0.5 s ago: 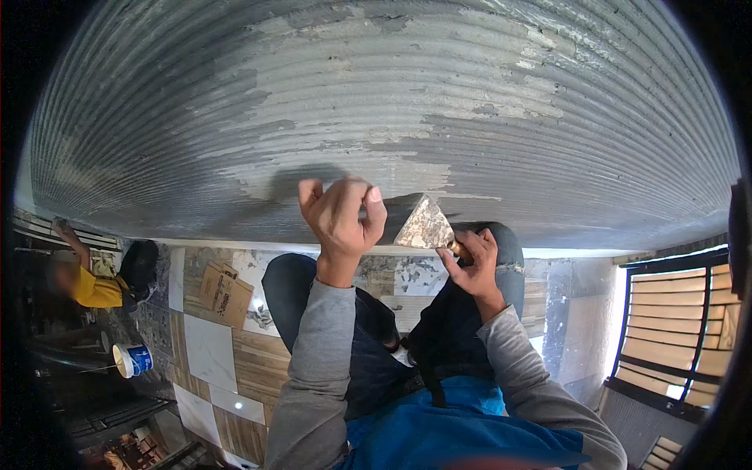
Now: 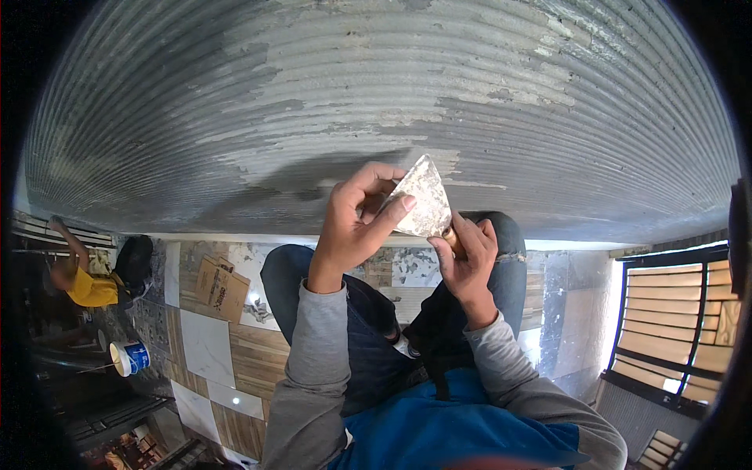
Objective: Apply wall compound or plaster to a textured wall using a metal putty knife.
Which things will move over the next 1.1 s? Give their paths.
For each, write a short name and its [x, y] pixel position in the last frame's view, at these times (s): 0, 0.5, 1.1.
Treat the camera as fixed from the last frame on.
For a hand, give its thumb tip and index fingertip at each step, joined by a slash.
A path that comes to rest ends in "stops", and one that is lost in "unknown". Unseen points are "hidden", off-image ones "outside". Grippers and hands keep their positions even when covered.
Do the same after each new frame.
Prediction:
metal putty knife with wooden handle: [428, 206] [409, 196] [415, 191]
left hand: [411, 199]/[405, 182] [393, 179]/[388, 185] [396, 174]/[391, 175]
right hand: [423, 240]/[446, 208] [408, 232]/[430, 203] [411, 224]/[434, 197]

